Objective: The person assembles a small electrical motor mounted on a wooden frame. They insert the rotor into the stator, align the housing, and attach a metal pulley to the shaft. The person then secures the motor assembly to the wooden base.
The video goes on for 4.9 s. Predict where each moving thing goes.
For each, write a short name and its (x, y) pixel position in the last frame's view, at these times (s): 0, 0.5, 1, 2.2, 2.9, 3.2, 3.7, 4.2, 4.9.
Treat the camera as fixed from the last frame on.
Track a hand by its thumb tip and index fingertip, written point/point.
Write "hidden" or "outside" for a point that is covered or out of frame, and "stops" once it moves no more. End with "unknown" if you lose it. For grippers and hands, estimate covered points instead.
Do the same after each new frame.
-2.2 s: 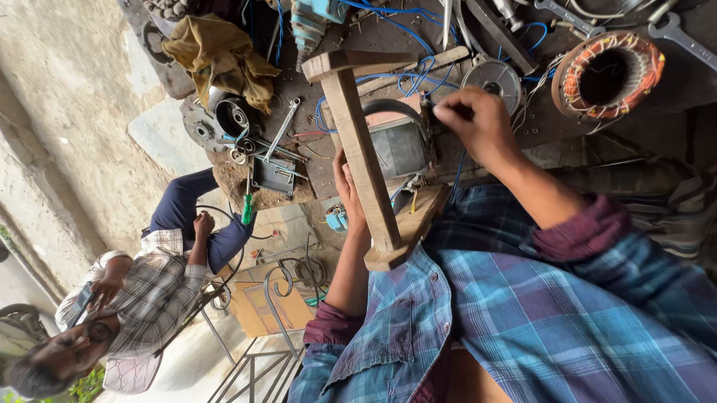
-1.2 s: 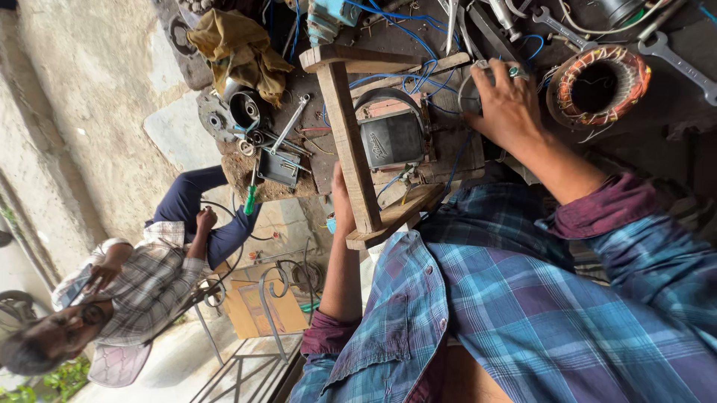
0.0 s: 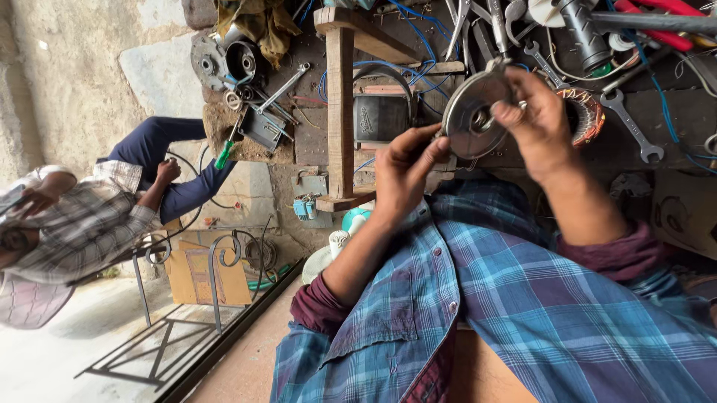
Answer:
round grey metal motor end cover: (478, 115) (497, 103) (481, 118) (490, 120) (501, 118) (488, 127) (478, 129) (481, 117) (466, 124)
left hand: (449, 143)/(451, 125) (433, 142)/(427, 119) (419, 137)/(424, 133) (437, 143)/(442, 142) (192, 178)/(158, 186) (399, 175)/(389, 145) (417, 141)/(414, 135) (388, 137)/(392, 146) (415, 162)/(408, 161)
right hand: (495, 112)/(494, 79) (529, 86)/(516, 104) (511, 109)/(499, 123) (521, 103)/(497, 112) (534, 107)/(512, 113) (518, 117)/(502, 121) (511, 119)/(498, 119) (515, 110)/(496, 114) (500, 107)/(481, 119)

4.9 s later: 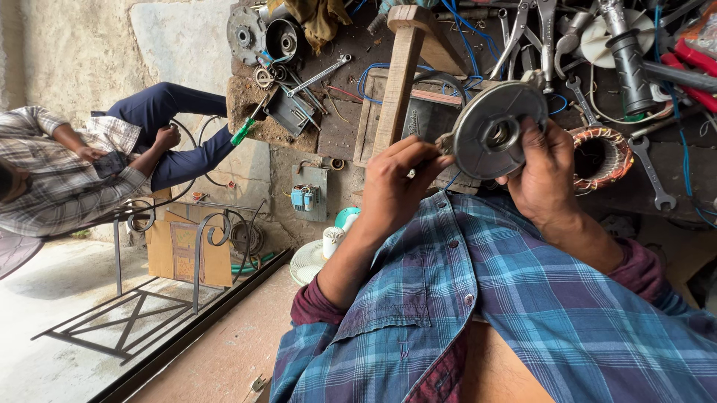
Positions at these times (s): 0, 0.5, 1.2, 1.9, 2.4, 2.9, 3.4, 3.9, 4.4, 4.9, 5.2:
round grey metal motor end cover: (500, 131) (506, 114) (487, 116) (488, 153) (492, 141) (472, 138) (470, 144) (459, 142) (459, 142) (460, 140) (465, 140)
electric motor on a wooden frame: (429, 119) (429, 119) (429, 119) (429, 119) (429, 119) (429, 119) (420, 129) (423, 131) (422, 134) (427, 130) (431, 131)
left hand: (446, 160)/(436, 159) (353, 137)/(326, 110) (450, 154)/(459, 140) (478, 192)/(474, 183) (455, 198)/(463, 189) (339, 119)/(342, 116) (376, 140)/(371, 111) (386, 144)/(373, 117) (378, 142)/(372, 117) (389, 144)/(376, 116) (391, 144)/(382, 120)
right hand: (532, 121)/(510, 130) (543, 106)/(520, 105) (511, 149)/(537, 99) (521, 162)/(485, 133) (469, 180)/(506, 109) (447, 176)/(487, 107) (447, 183)/(482, 113) (438, 181)/(466, 109) (434, 179)/(466, 110) (437, 174)/(467, 109) (442, 172)/(473, 108)

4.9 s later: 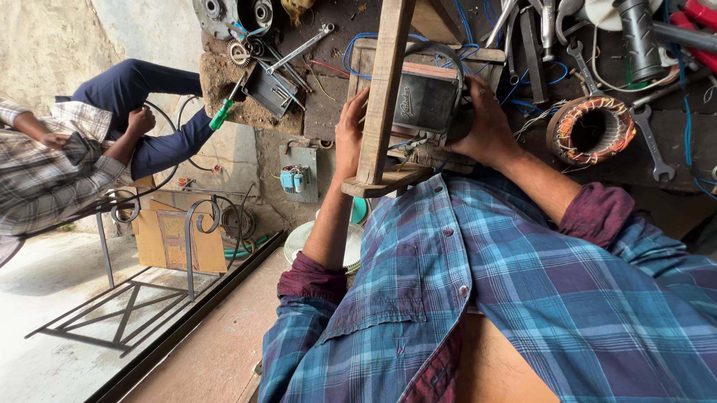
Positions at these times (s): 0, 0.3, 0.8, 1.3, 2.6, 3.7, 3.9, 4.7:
round grey metal motor end cover: (459, 109) (465, 108) (468, 122) (469, 120) (467, 115) (473, 108) stops
electric motor on a wooden frame: (422, 102) (427, 104) (434, 113) (432, 117) (424, 112) (428, 104) (426, 108) (432, 109)
left hand: (384, 119)/(368, 89) (386, 118)/(374, 93) (385, 113)/(379, 102) (384, 113)/(382, 99) (379, 135)/(374, 137) (380, 126)/(380, 133) (372, 127)/(372, 130) (382, 132)/(379, 138)
right hand: (437, 147)/(466, 74) (442, 145)/(472, 72) (470, 145)/(482, 109) (497, 98)/(520, 78) (468, 154)/(483, 84) (461, 149)/(493, 73) (463, 158)/(493, 74) (462, 160)/(494, 72)

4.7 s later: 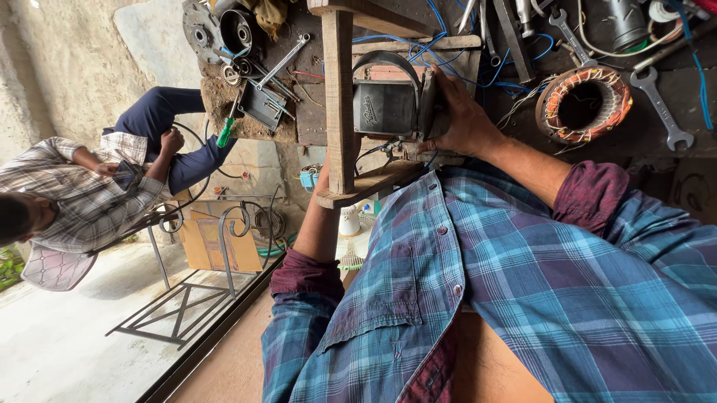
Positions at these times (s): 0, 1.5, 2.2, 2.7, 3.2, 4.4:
round grey metal motor end cover: (428, 105) (409, 97) (420, 105) (429, 108) stops
electric motor on a wooden frame: (384, 109) (359, 100) (373, 105) (381, 103) (380, 104) (371, 94)
dark flat steel bar: (513, 43) (513, 43) (513, 43) (513, 43) (500, 76) hidden
left hand: (359, 131)/(357, 137) (335, 165)/(310, 116) (333, 142)/(326, 122) (346, 128)/(339, 125) (355, 132)/(340, 136) (359, 137)/(344, 115)
right hand: (419, 155)/(436, 63) (386, 145)/(404, 104) (412, 144)/(422, 110) (509, 76)/(523, 62) (498, 107)/(504, 107) (435, 149)/(438, 146)

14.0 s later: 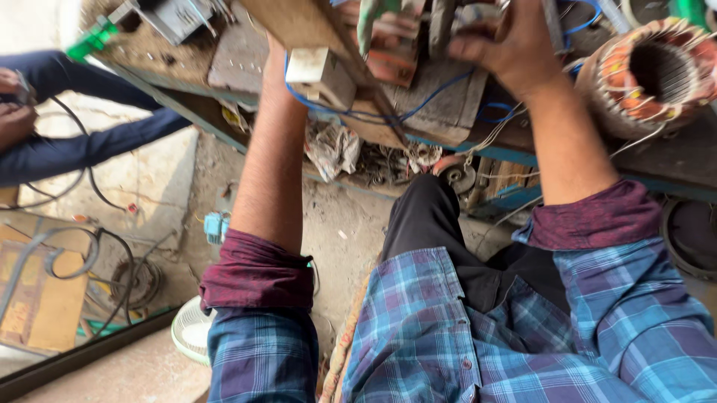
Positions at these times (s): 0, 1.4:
round grey metal motor end cover: (444, 25) outside
right hand: (446, 49)/outside (448, 19)/outside

